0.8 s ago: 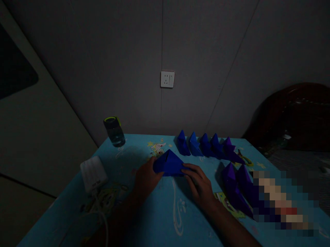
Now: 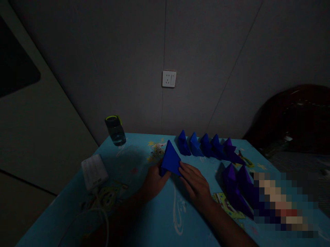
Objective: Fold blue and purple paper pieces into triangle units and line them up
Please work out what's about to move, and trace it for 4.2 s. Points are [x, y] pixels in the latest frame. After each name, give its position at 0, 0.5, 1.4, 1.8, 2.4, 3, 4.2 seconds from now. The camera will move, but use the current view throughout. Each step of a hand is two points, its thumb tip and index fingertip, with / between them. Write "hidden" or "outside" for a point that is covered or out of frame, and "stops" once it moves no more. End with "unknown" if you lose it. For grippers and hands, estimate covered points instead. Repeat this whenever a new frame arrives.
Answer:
blue origami paper boat: [171, 159] [180, 155] [176, 159] [175, 164] [177, 166] [181, 171] [183, 167]
left hand: [170, 171]/[171, 162] [170, 169]/[175, 158] [167, 164]/[165, 152] [164, 162]/[165, 156] [167, 166]/[168, 165] [171, 168]/[172, 162] [169, 167]/[167, 169]
right hand: [183, 179]/[178, 169] [187, 168]/[182, 161] [182, 168]/[177, 164] [189, 169]/[189, 153] [191, 170]/[187, 168] [194, 164]/[193, 160] [196, 161]/[191, 159]

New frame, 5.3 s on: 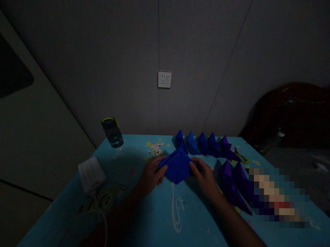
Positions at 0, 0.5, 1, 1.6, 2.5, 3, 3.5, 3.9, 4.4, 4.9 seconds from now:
left hand: [167, 166]/[167, 158] [167, 166]/[166, 165] [168, 172]/[168, 171] [162, 164]/[168, 166] [169, 168]/[168, 156] [168, 167]/[167, 159] [170, 174]/[169, 157] [161, 161]/[162, 152] [164, 163]/[163, 156] [164, 162]/[162, 153]
right hand: [189, 163]/[187, 163] [188, 164]/[187, 164] [191, 169]/[191, 167] [189, 171]/[189, 169] [187, 165]/[188, 161] [189, 163]/[185, 157] [192, 162]/[188, 159] [191, 167]/[187, 156] [187, 167]/[185, 155] [188, 165]/[186, 162]

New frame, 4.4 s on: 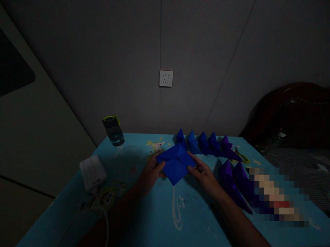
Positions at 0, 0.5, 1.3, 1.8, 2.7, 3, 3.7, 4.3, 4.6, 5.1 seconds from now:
blue origami paper boat: [176, 163] [177, 163] [177, 162] [173, 162] [178, 161] [179, 163] [179, 164] [178, 168] [177, 169] [178, 171]
left hand: [165, 162]/[165, 154] [166, 161]/[163, 152] [160, 158]/[165, 158] [167, 162]/[165, 155] [166, 168]/[168, 159] [168, 169]/[169, 164] [169, 170]/[172, 165] [171, 175]/[175, 167] [172, 174]/[175, 167] [169, 167]/[169, 157]
right hand: [188, 166]/[186, 154] [189, 164]/[187, 161] [193, 173]/[186, 168] [187, 177]/[184, 163] [193, 166]/[189, 160] [192, 165]/[191, 163] [189, 169]/[190, 168] [187, 176]/[180, 167] [182, 173]/[179, 170] [185, 165]/[183, 160]

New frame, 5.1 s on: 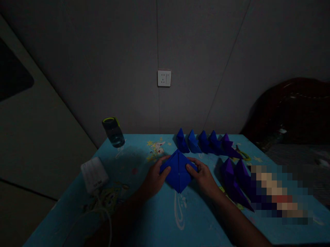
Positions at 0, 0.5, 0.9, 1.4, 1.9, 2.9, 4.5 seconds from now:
blue origami paper boat: [178, 171] [178, 162] [176, 159] [177, 159] [178, 161] [176, 167] [176, 164]
left hand: [170, 167]/[170, 157] [168, 165]/[168, 165] [166, 166]/[168, 157] [167, 167]/[167, 164] [167, 165]/[169, 158] [177, 179]/[171, 156] [175, 173]/[172, 167]
right hand: [186, 165]/[183, 160] [186, 167]/[185, 166] [189, 167]/[187, 167] [190, 168]/[187, 166] [189, 163]/[186, 161] [181, 172]/[180, 162] [180, 172]/[185, 153]

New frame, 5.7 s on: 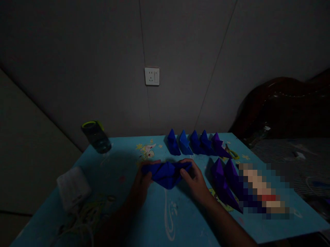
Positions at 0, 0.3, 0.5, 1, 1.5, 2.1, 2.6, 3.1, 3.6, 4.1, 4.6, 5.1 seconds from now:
blue origami paper boat: [167, 173] [166, 170] [165, 173] [159, 178] [162, 174] [164, 178] [150, 172] [158, 177] [163, 183] [158, 174] [165, 165] [204, 183]
left hand: [151, 171]/[152, 166] [145, 169]/[148, 166] [144, 166]/[144, 167] [152, 170]/[154, 170] [162, 175]/[164, 174] [160, 173]/[162, 175] [144, 163]/[151, 162] [155, 171]/[157, 169] [169, 187]/[163, 167] [157, 173]/[157, 168] [156, 169]/[159, 166] [161, 175]/[164, 180]
right hand: [180, 170]/[181, 165] [184, 167]/[185, 165] [181, 168]/[184, 168] [167, 184]/[168, 172] [167, 177]/[173, 183] [171, 170]/[169, 179] [194, 157]/[176, 156] [170, 175]/[166, 168] [169, 181]/[163, 174] [170, 179]/[170, 164] [174, 192]/[174, 193] [219, 209]/[210, 204]

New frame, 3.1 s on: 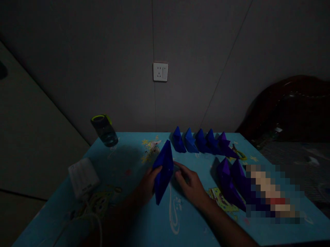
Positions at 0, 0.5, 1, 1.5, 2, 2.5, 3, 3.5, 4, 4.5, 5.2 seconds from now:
blue origami paper boat: [163, 172] [169, 178] [164, 169] [171, 161] [211, 181] [212, 177] stops
left hand: [161, 166]/[163, 165] [175, 182]/[169, 162] [163, 168]/[163, 163] [163, 164]/[165, 161] [168, 170]/[170, 176] [169, 172]/[170, 178] [162, 172]/[158, 181] [167, 179]/[163, 187] stops
right hand: [176, 171]/[172, 164] [176, 176]/[169, 169] [177, 174]/[176, 159] [180, 187]/[180, 189] [226, 207]/[216, 202] [224, 207]/[220, 196] [175, 188]/[169, 194] [168, 179]/[168, 187] stops

